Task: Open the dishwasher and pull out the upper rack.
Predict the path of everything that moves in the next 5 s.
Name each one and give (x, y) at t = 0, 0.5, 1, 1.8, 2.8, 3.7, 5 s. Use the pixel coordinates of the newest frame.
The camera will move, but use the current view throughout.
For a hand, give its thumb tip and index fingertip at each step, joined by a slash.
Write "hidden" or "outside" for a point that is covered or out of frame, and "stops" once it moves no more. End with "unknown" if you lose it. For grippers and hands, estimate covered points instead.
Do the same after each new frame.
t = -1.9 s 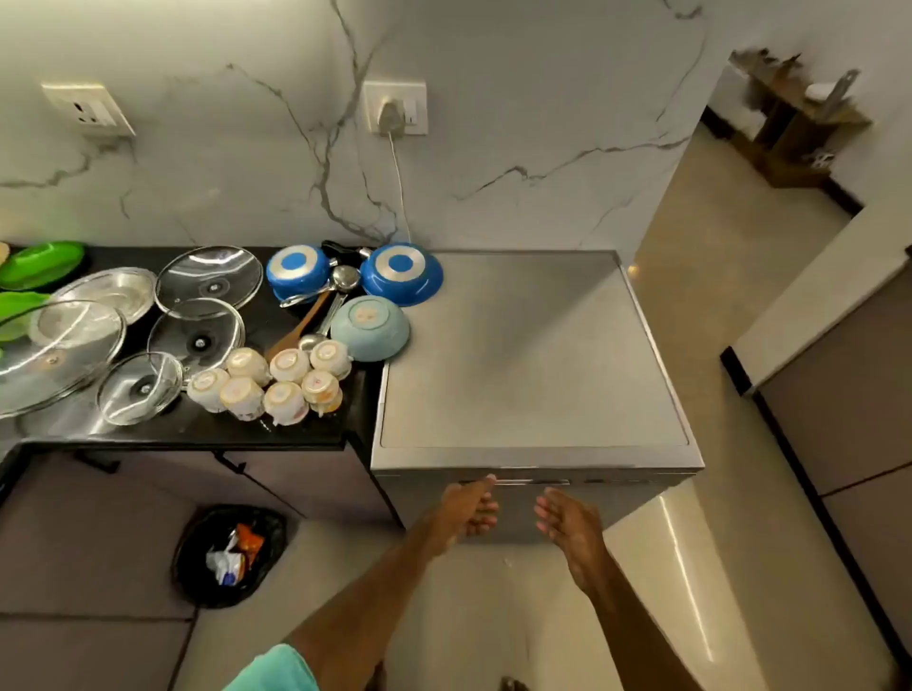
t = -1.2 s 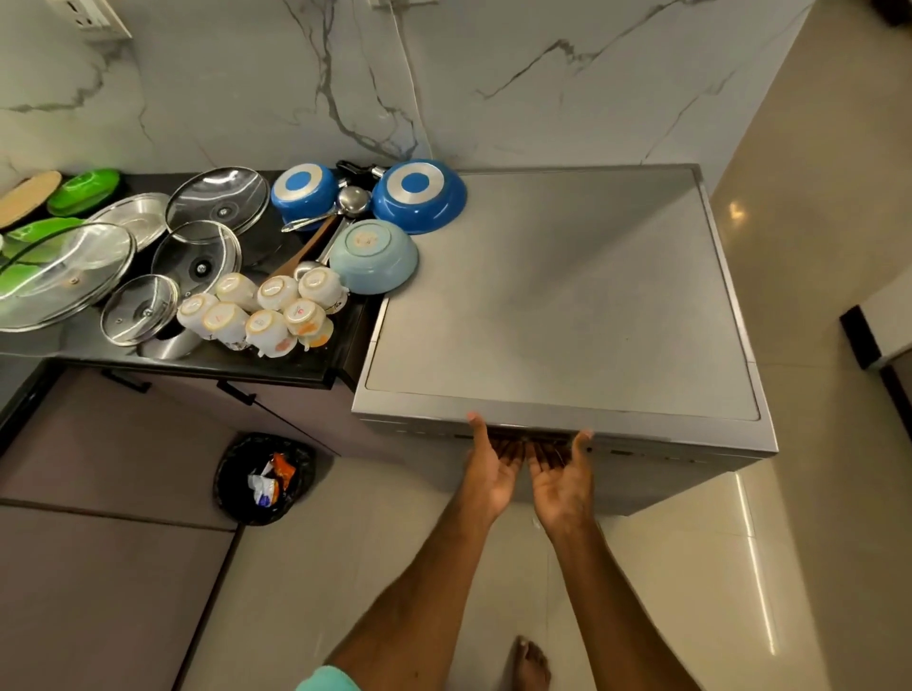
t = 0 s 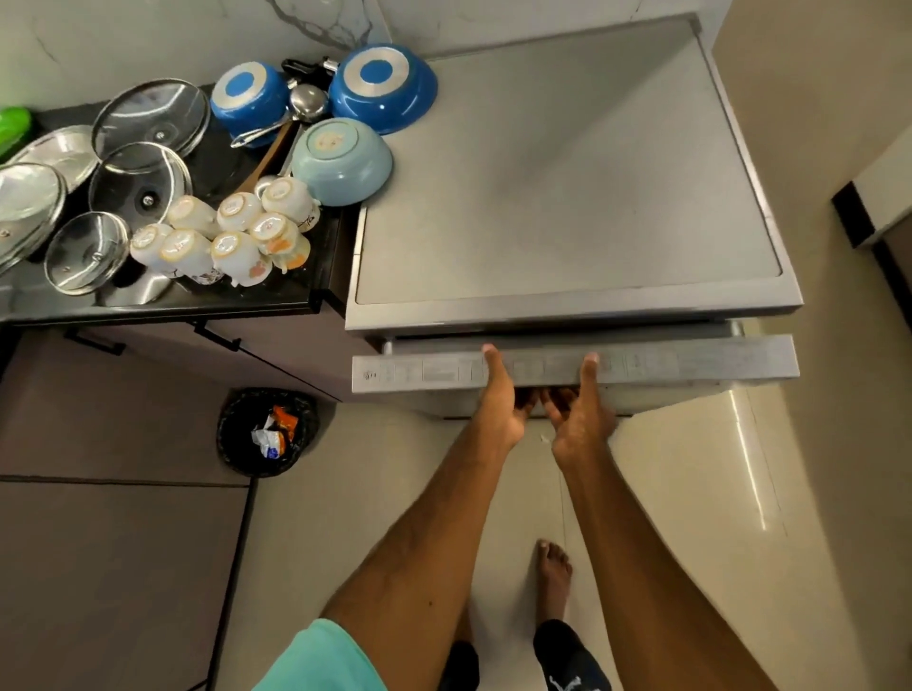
silver dishwasher door: (573, 370) (576, 469) (563, 494) (550, 515) (542, 503) (537, 510) (537, 510)
upper wire dish rack: hidden (538, 342) (538, 342) hidden hidden (537, 336) (551, 435)
left hand: (496, 340)/(527, 368) (497, 495)/(482, 506) (510, 545)/(503, 505) (508, 659)/(511, 626) (507, 644)/(511, 627) (502, 372)/(497, 328) (494, 571)/(502, 569)
right hand: (584, 361)/(575, 376) (591, 501)/(578, 526) (569, 521)/(578, 525) (550, 653)/(562, 632) (548, 643)/(557, 631) (535, 362)/(562, 325) (565, 582)/(557, 573)

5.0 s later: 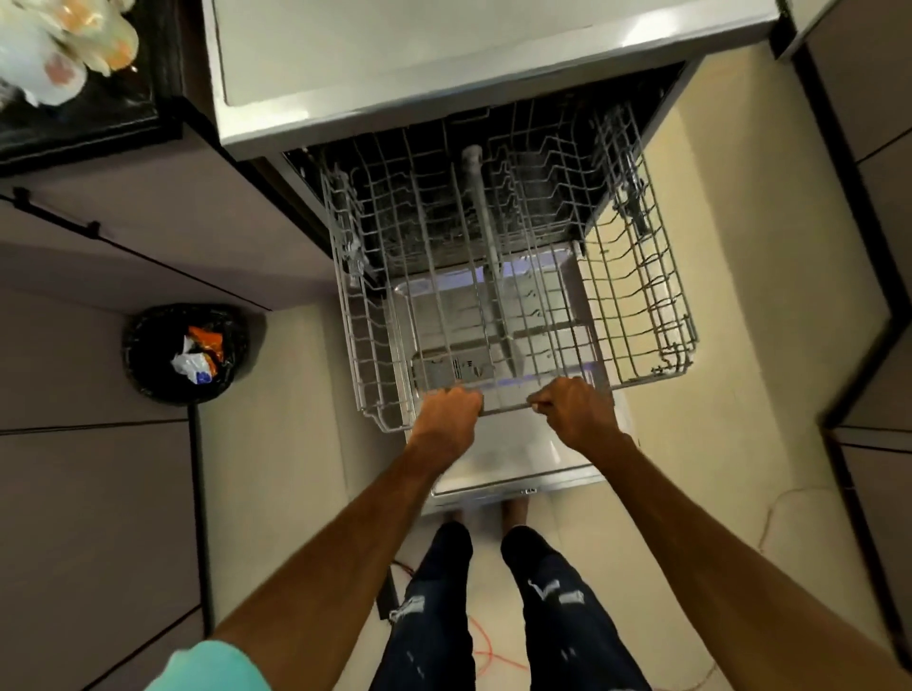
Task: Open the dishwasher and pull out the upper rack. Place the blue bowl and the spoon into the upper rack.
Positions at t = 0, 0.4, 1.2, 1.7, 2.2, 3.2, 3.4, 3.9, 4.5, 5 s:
upper wire dish rack: (506, 271) (506, 290) (525, 300) stops
left hand: (469, 411)/(476, 408) (478, 462)/(483, 449) (314, 456)/(319, 447) outside outside outside outside outside outside outside
right hand: (542, 402)/(532, 398) (547, 452)/(542, 444) (402, 407)/(401, 430) (33, 252)/(46, 256) outside outside outside outside outside outside

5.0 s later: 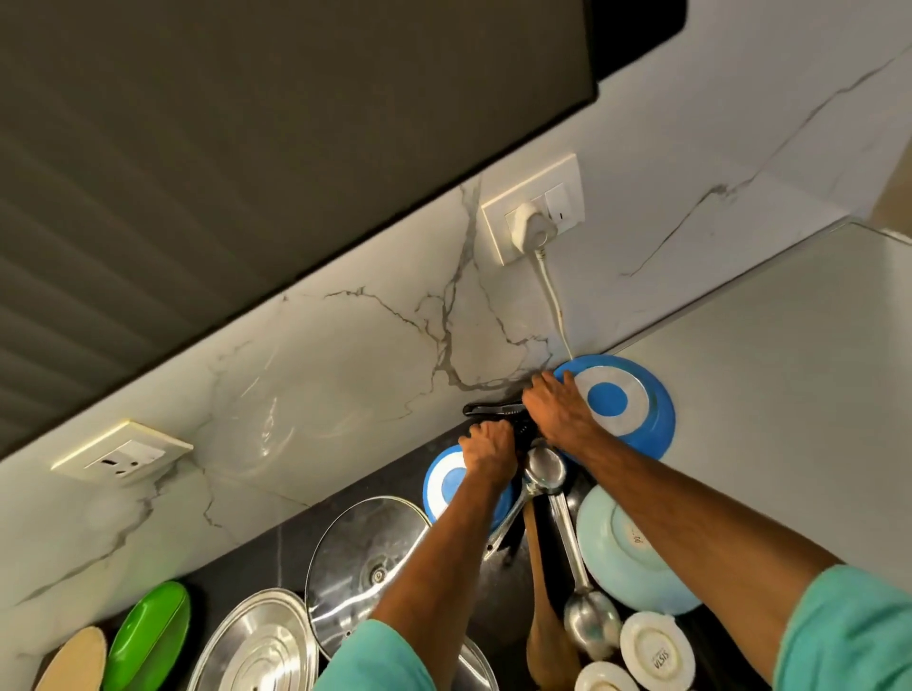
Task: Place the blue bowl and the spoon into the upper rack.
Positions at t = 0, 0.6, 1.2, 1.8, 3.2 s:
small blue saucepan: (459, 484) (454, 473) (479, 458) (586, 512) outside
blue frying pan: (617, 407) (633, 393) (640, 401) (718, 432) outside
left hand: (514, 452)/(500, 431) (483, 431)/(480, 422) (501, 421)/(498, 403) (588, 442)/(571, 433) outside
right hand: (547, 415)/(536, 390) (596, 401)/(589, 359) (626, 403)/(621, 353) (712, 426)/(715, 382) outside

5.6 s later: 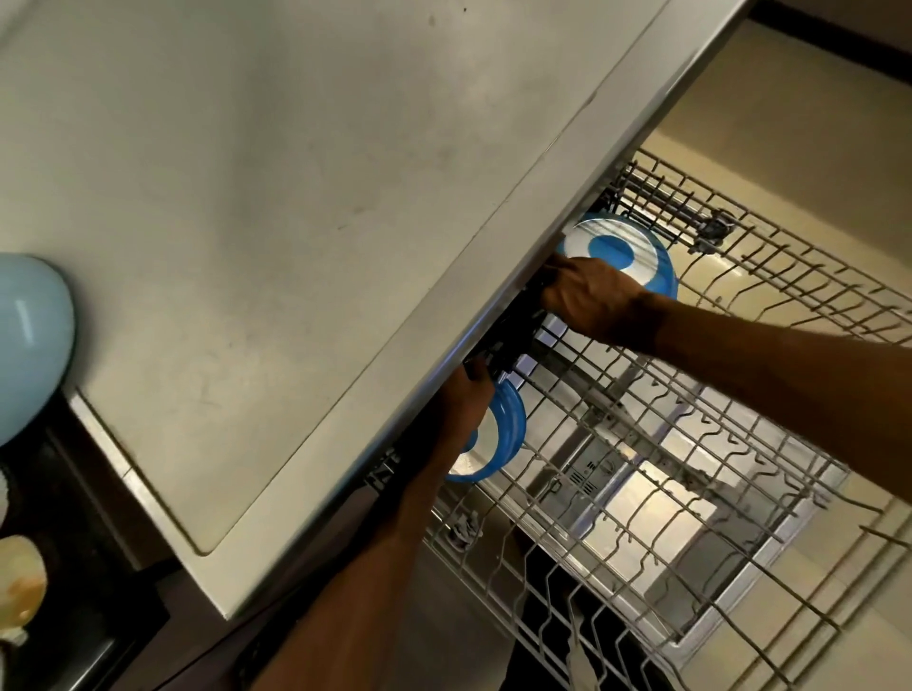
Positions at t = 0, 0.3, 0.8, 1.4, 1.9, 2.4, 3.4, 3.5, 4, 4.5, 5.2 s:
blue frying pan: (617, 262) (617, 262) (612, 290) stops
light blue ceramic bowl: (26, 342) (26, 342) (26, 342) (26, 342) (26, 342) (16, 337) outside outside outside outside outside
left hand: (480, 362)/(483, 360) (488, 372)/(471, 353) (505, 436)/(483, 374) outside outside outside outside outside outside outside outside
right hand: (564, 299)/(548, 296) (554, 294)/(528, 286) (550, 416)/(536, 385) outside outside outside/(26, 373) outside outside outside outside outside

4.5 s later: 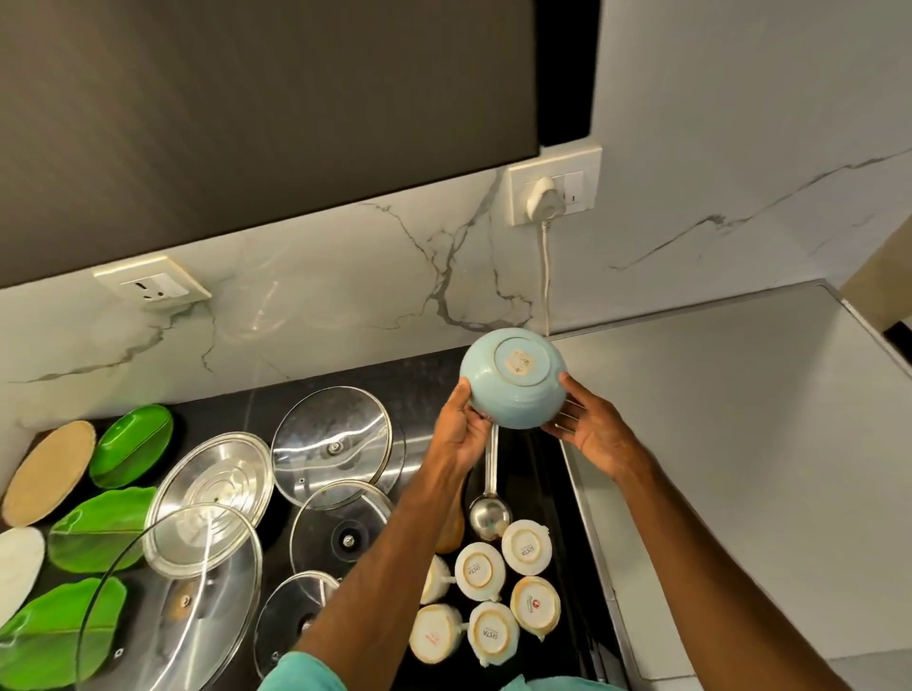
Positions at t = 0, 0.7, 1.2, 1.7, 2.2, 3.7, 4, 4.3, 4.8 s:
light blue ceramic bowl: (514, 378) (460, 376) (415, 413) (408, 434) (482, 453) outside outside outside outside
steel ladle: (490, 482) (490, 482) (486, 465) (507, 437) (598, 454) outside outside outside outside
left hand: (468, 383)/(479, 382) (415, 378)/(431, 375) (369, 423)/(384, 415) (363, 443)/(376, 433) (430, 455)/(455, 451) outside outside outside outside
right hand: (563, 380)/(549, 384) (532, 382)/(514, 398) (472, 470)/(488, 460) (503, 442)/(506, 440) (597, 470)/(587, 453) outside outside outside outside

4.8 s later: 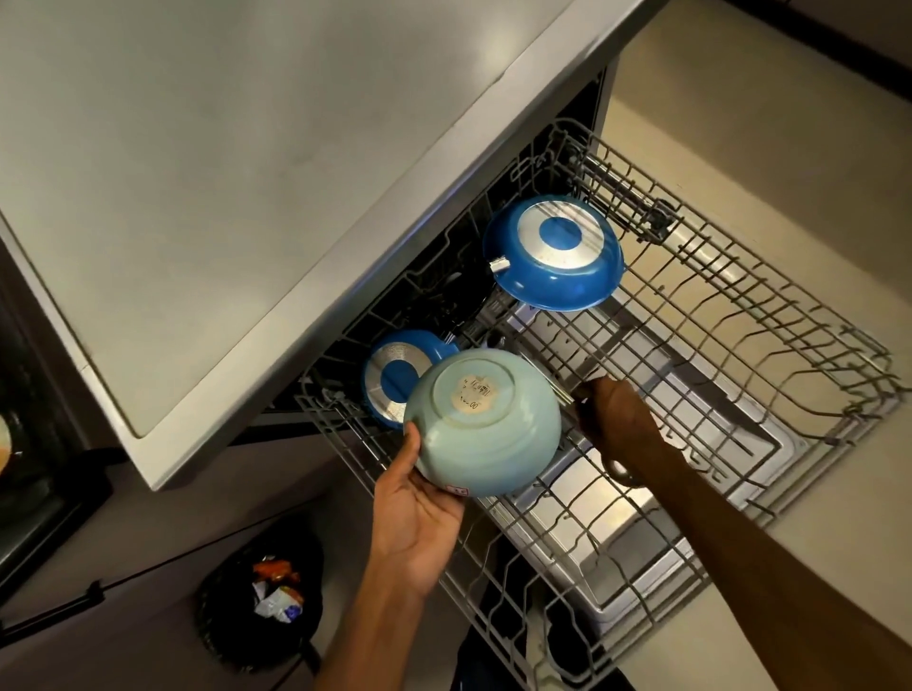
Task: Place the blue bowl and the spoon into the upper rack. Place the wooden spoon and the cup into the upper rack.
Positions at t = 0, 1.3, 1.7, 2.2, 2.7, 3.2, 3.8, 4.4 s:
light blue ceramic bowl: (482, 422) (645, 341) (652, 333) (663, 327) (663, 310) stops
steel ladle: (567, 402) (603, 439) (603, 439) (603, 439) (603, 439) (603, 439) (603, 439) hidden
left hand: (422, 430)/(443, 411) (604, 329)/(608, 335) (617, 346)/(607, 327) (625, 341)/(609, 309) (588, 392)/(592, 369) (331, 625)/(381, 575) outside outside
right hand: (576, 415)/(576, 407) (721, 333)/(693, 315) (720, 333)/(699, 322) (711, 350)/(726, 351) (653, 421)/(658, 411) (395, 561)/(384, 573) outside outside

